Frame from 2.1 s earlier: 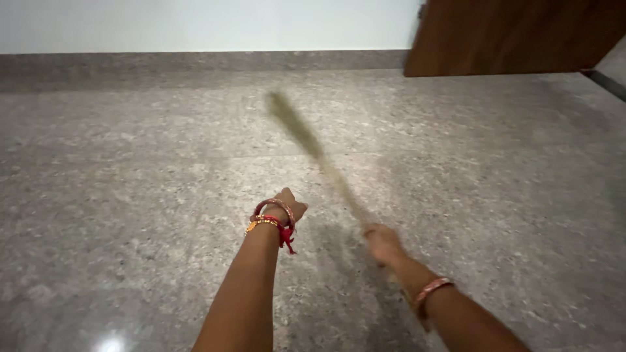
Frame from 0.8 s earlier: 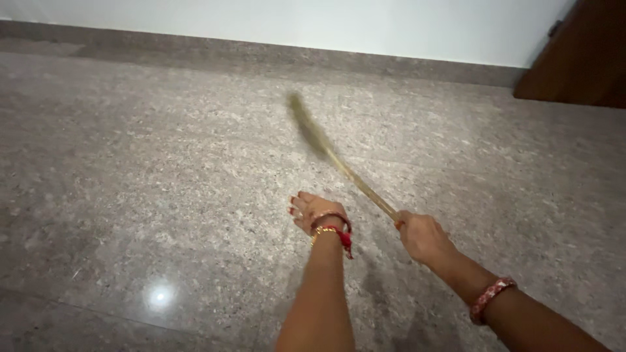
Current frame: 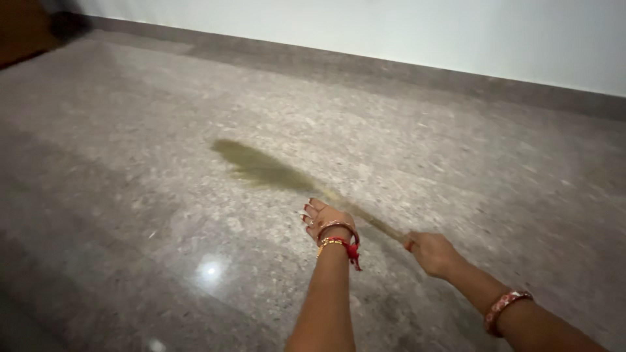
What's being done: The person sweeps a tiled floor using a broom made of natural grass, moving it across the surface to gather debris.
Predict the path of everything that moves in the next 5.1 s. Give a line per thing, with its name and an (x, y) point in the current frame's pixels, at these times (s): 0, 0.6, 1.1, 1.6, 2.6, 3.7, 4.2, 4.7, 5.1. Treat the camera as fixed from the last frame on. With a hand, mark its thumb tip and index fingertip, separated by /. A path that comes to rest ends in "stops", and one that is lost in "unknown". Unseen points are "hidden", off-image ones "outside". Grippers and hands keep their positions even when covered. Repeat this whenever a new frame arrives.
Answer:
natural grass broom: (333, 197) (272, 208) (229, 233) (342, 175) (428, 164) (427, 148) (381, 165) (398, 173) (349, 163)
left hand: (340, 213)/(308, 200) (297, 228)/(263, 217) (285, 226)/(254, 212) (297, 226)/(276, 204) (329, 211)/(314, 191) (341, 207)/(326, 186) (331, 207)/(317, 188) (333, 211)/(313, 189) (337, 208)/(317, 189)
right hand: (410, 241)/(408, 241) (341, 246)/(339, 248) (311, 259)/(307, 259) (355, 222)/(352, 229) (409, 204)/(404, 209) (403, 196)/(400, 199) (383, 207)/(381, 207) (403, 210)/(400, 222) (365, 212)/(367, 214)

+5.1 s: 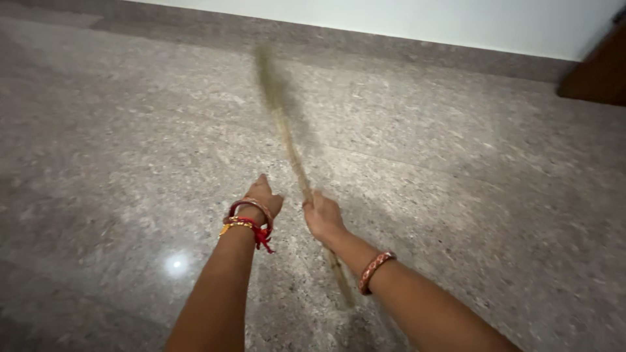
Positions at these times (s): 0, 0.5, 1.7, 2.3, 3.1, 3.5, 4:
natural grass broom: (291, 149) (301, 153) (244, 152) (230, 145) (150, 190) (210, 150) (192, 168)
left hand: (282, 197)/(261, 178) (238, 214)/(217, 198) (272, 192)/(244, 189) (250, 195)/(218, 188) (200, 224)/(183, 213) (197, 227)/(180, 218) (190, 224)/(169, 217)
right hand: (311, 199)/(314, 201) (320, 196)/(324, 197) (301, 192)/(308, 194) (279, 185)/(294, 188) (222, 223)/(227, 222) (236, 187)/(241, 190) (220, 196)/(226, 198)

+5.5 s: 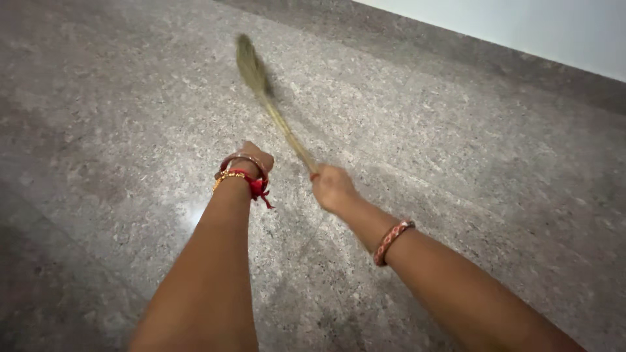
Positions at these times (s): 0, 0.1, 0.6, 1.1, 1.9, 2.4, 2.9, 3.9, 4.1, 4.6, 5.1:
natural grass broom: (280, 122) (262, 128) (265, 126) (257, 116) (135, 164) (218, 122) (188, 154) (133, 122) (141, 126) (131, 119) (148, 118)
left hand: (266, 162)/(258, 166) (265, 147)/(250, 147) (257, 146)/(224, 134) (297, 148)/(242, 138) (199, 186)/(177, 176) (203, 201)/(181, 188) (212, 196)/(188, 186) (146, 167)/(144, 177) (140, 173)/(142, 186) (122, 164)/(125, 172) (141, 154)/(147, 163)
right hand: (314, 179)/(313, 183) (305, 186)/(299, 190) (310, 179)/(308, 186) (312, 163)/(312, 165) (212, 195)/(212, 193) (249, 172)/(248, 175) (239, 191)/(244, 197) (146, 154)/(153, 157) (135, 152)/(140, 156) (115, 154)/(117, 159) (179, 140)/(185, 141)

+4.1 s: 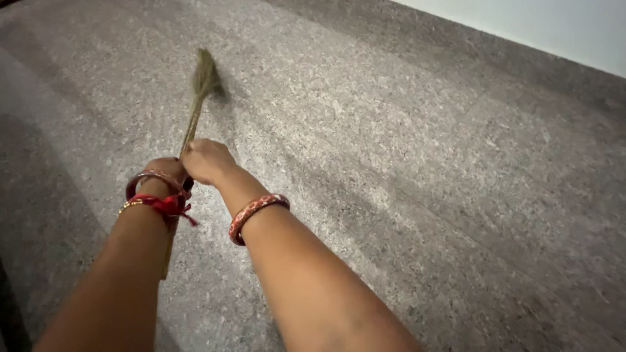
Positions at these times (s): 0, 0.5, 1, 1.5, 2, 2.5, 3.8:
natural grass broom: (193, 124) (184, 117) (200, 116) (203, 121) (229, 128) (271, 130) (276, 141)
left hand: (187, 169)/(187, 182) (171, 161)/(173, 168) (190, 152)/(195, 161) (193, 170)/(194, 162) (204, 182)/(205, 175) (252, 187)/(248, 175) (259, 130)/(245, 150)
right hand: (183, 152)/(188, 155) (164, 152)/(166, 156) (226, 145)/(232, 145) (254, 153)/(255, 146) (268, 148)/(276, 146) (270, 151)/(280, 167) (322, 184)/(326, 187)

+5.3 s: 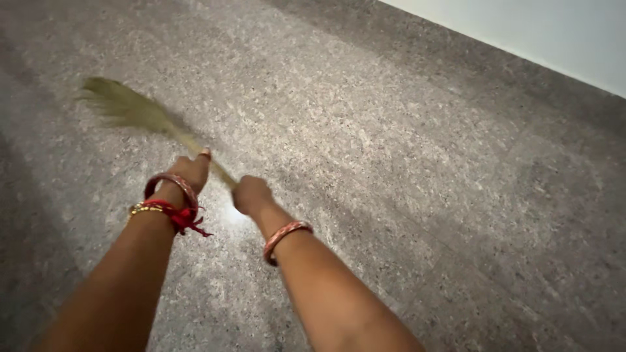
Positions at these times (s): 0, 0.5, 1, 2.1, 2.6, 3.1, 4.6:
natural grass broom: (196, 149) (184, 130) (205, 118) (235, 146) (204, 153) (240, 157) (286, 148)
left hand: (206, 150)/(185, 165) (204, 151)/(186, 167) (181, 136)/(161, 156) (250, 148)/(231, 162) (261, 139)/(245, 156) (240, 163)/(219, 176) (248, 182)/(219, 186)
right hand: (236, 191)/(243, 193) (218, 167)/(227, 180) (217, 160)/(224, 169) (273, 183)/(281, 183) (274, 190)/(278, 189) (276, 208)/(273, 207) (294, 194)/(294, 194)

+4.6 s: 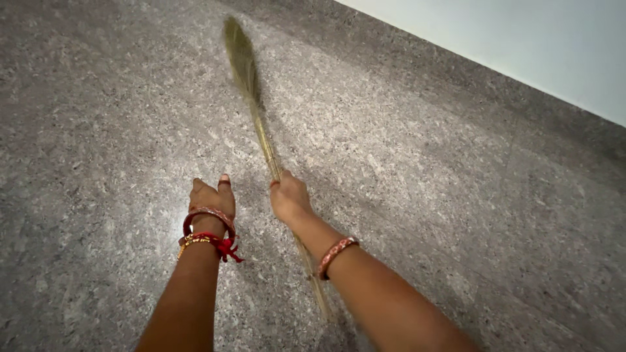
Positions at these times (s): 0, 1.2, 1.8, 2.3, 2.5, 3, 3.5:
natural grass broom: (263, 137) (337, 136) (308, 141) (345, 139) (349, 141) (368, 158) (419, 173)
left hand: (226, 176)/(195, 182) (321, 176)/(294, 180) (308, 157)/(281, 160) (332, 142)/(302, 144) (341, 136)/(309, 139) (361, 160)/(329, 157) (423, 187)/(392, 181)
right hand: (275, 183)/(275, 184) (366, 188)/(363, 187) (349, 188)/(346, 189) (362, 190)/(363, 187) (368, 189)/(368, 186) (393, 203)/(395, 204) (449, 233)/(451, 231)

